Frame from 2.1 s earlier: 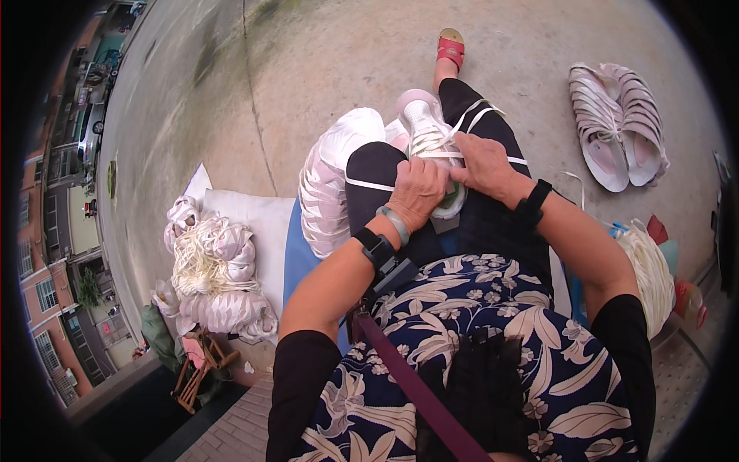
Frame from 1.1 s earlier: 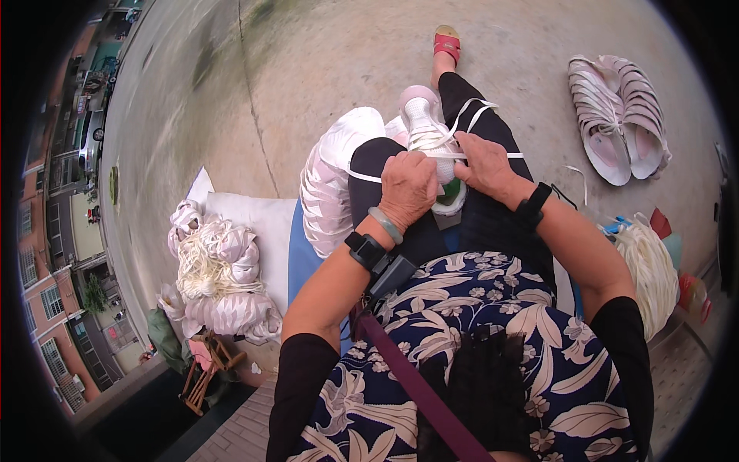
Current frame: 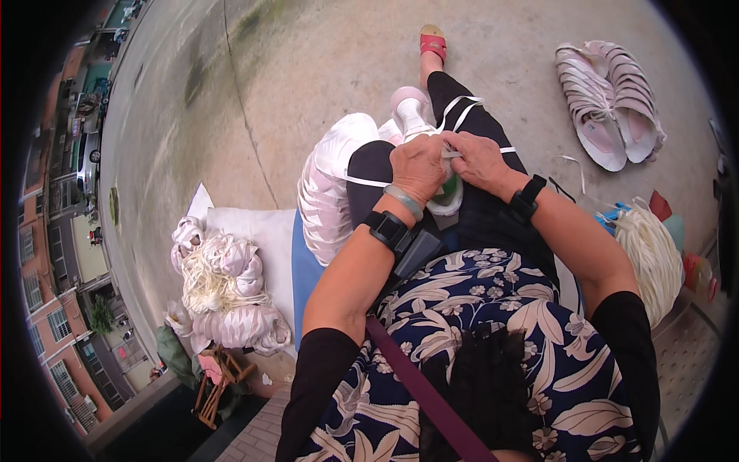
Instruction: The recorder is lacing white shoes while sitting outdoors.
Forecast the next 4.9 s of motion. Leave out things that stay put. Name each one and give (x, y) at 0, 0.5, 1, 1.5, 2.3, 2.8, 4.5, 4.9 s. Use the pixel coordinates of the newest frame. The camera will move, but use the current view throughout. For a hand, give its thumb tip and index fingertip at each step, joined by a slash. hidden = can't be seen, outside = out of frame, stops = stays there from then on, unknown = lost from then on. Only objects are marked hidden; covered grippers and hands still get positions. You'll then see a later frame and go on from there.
white and pink sneaker upper: (418, 127) (425, 152) (427, 151) (426, 150) (425, 151) (424, 171) (427, 153) (414, 140)
white shoelace: (436, 132) (419, 144) (423, 147) (422, 148) (424, 145) (396, 164) (426, 149) (435, 138)
left hand: (440, 147)/(438, 150) (272, 254)/(270, 261) (396, 173)/(390, 163) (373, 180)/(369, 182) (370, 168)/(364, 173) (382, 161)/(385, 152) (403, 168)/(400, 167) (465, 152)/(463, 148)
right hand: (456, 157)/(446, 141) (456, 163)/(445, 144) (458, 164)/(461, 153) (456, 165)/(458, 155) (474, 146)/(474, 148) (393, 151)/(388, 154) (543, 48)/(516, 42) (613, 60)/(599, 53)

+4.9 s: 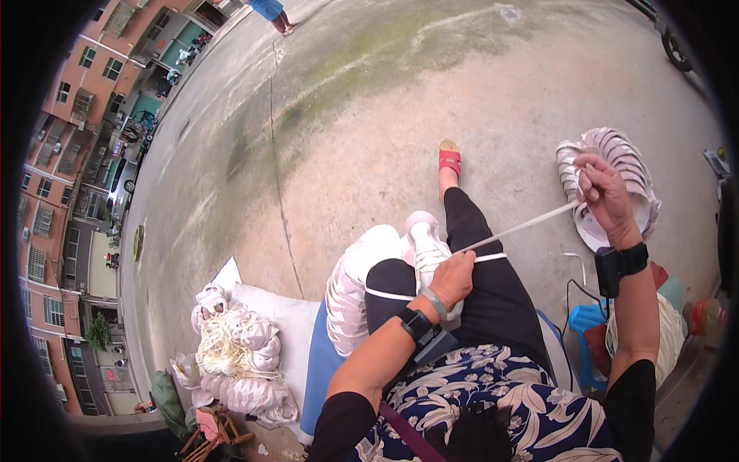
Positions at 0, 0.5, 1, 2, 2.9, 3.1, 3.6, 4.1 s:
white and pink sneaker upper: (430, 254) (430, 241) (432, 269) (432, 269) (436, 263) stops
white shoelace: (445, 255) (480, 250) (430, 272) (428, 261) (436, 255) stops
left hand: (471, 265)/(470, 261) (465, 258)/(469, 252) (251, 260)/(252, 253) (335, 275)/(338, 276) (426, 282)/(426, 275) (424, 283)/(423, 275) (428, 279)/(429, 273) (427, 276)/(429, 270)
right hand: (591, 165)/(579, 162) (612, 187)/(605, 181) (612, 201)/(606, 195) (550, 220)/(548, 221) (455, 273)/(452, 266) (452, 278)/(451, 266) stops

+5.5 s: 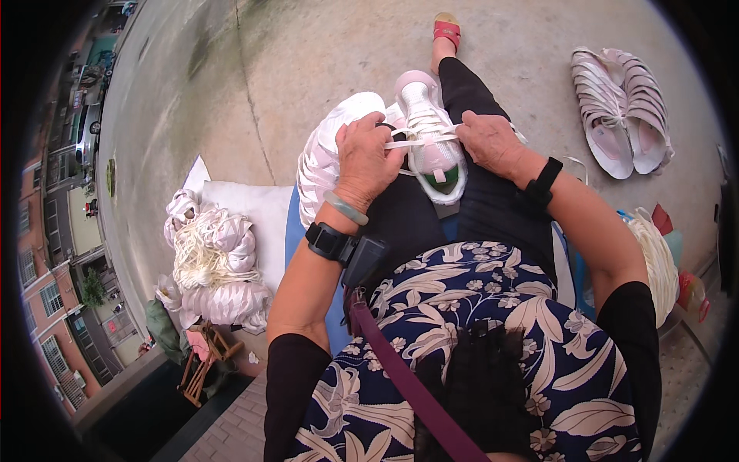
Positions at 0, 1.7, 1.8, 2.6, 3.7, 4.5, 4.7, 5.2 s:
left hand: (400, 150)/(390, 143) (375, 32)/(388, 43) (380, 32)/(391, 42) (397, 42)/(404, 51) (415, 159)/(417, 145) stops
right hand: (471, 140)/(469, 136) (450, 130)/(451, 129) (447, 129)/(447, 128) (451, 130)/(449, 129) (447, 144)/(445, 139) (450, 138)/(446, 133) (450, 139)/(446, 133) (444, 135)/(442, 132)

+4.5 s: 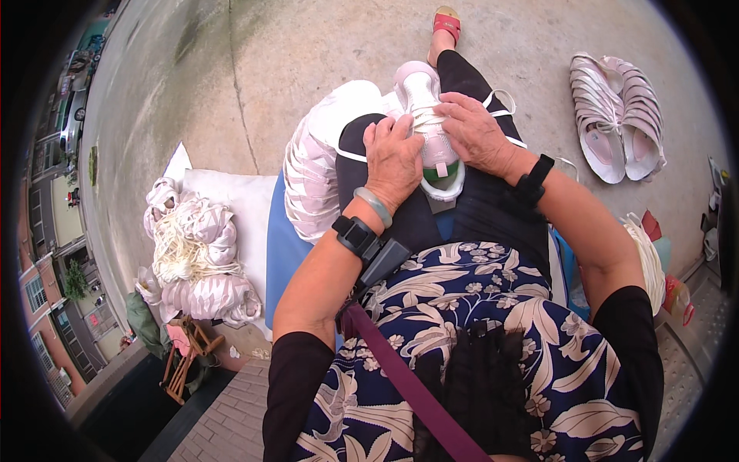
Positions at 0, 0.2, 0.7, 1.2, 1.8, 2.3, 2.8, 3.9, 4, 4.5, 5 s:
left hand: (417, 148)/(420, 141) (417, 148)/(421, 140) (416, 150)/(420, 138) (413, 144)/(419, 131) (420, 134)/(416, 134) (263, 169)/(260, 170) (400, 139)/(396, 131) (312, 174)/(309, 171) (306, 179)/(304, 176) (232, 194)/(233, 197) (353, 187)/(356, 200)
right hand: (453, 133)/(450, 128) (453, 134)/(449, 127) (446, 130)/(445, 127) (449, 132)/(450, 127) (453, 135)/(452, 128) (464, 114)/(459, 103) (453, 105)/(449, 103) (489, 136)/(486, 132) (502, 133)/(496, 131) (634, 136)/(632, 123) (510, 163)/(502, 164)

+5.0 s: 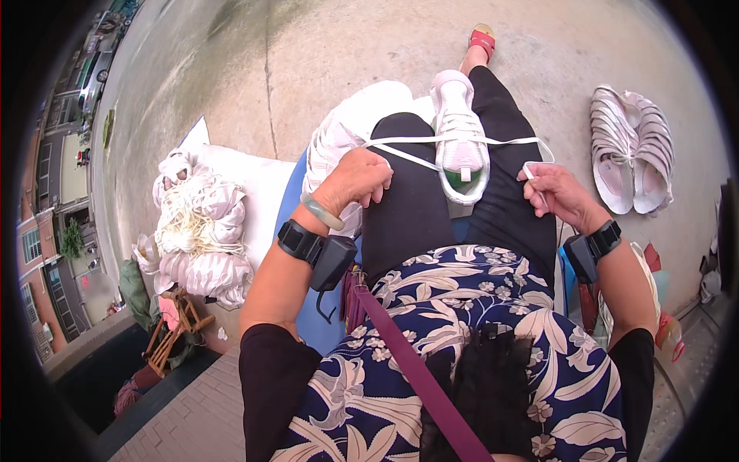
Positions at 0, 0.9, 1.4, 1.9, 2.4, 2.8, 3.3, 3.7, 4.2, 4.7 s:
left hand: (384, 177)/(384, 190) (436, 136)/(434, 143) (439, 132)/(439, 138) (433, 134)/(436, 141) (437, 141)/(440, 147) (444, 139)/(446, 149) (447, 139)/(439, 135) (450, 153)/(441, 144) (448, 151)/(440, 147) (445, 148)/(439, 148)
right hand: (532, 179)/(524, 178) (501, 127)/(498, 131) (493, 133)/(494, 136) (485, 136)/(490, 137) (486, 147)/(496, 140) (486, 157)/(497, 141) (490, 151)/(498, 146) (494, 148)/(499, 145) (465, 154)/(466, 148) (451, 150)/(450, 145)

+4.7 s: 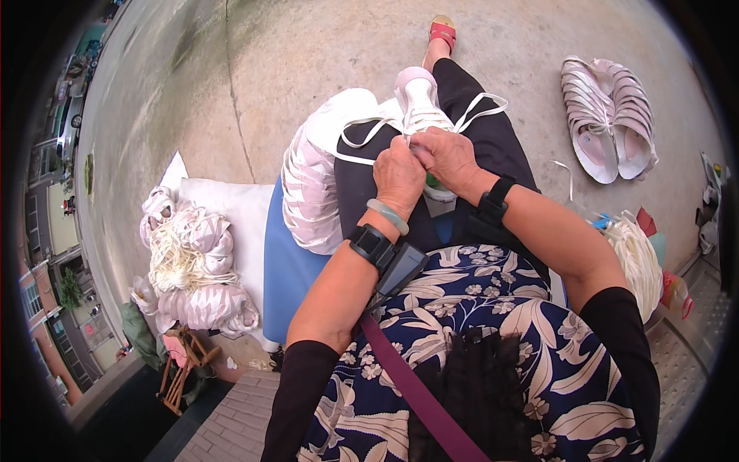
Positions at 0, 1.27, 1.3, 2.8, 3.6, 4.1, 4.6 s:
white shoelace: (425, 119) (431, 134) (431, 134) (444, 126) (449, 120) (431, 133) (434, 134)
left hand: (411, 150)/(406, 152) (394, 139)/(388, 136) (394, 138)/(388, 135) (442, 146)/(441, 142) (450, 141)/(448, 136) (324, 183)/(324, 184) (342, 179)/(337, 168)
right hand: (418, 151)/(416, 146) (508, 155)/(503, 141) (502, 154)/(496, 140) (453, 149)/(458, 134) (458, 144)/(460, 141) (455, 151)/(458, 143) (463, 134)/(467, 131)

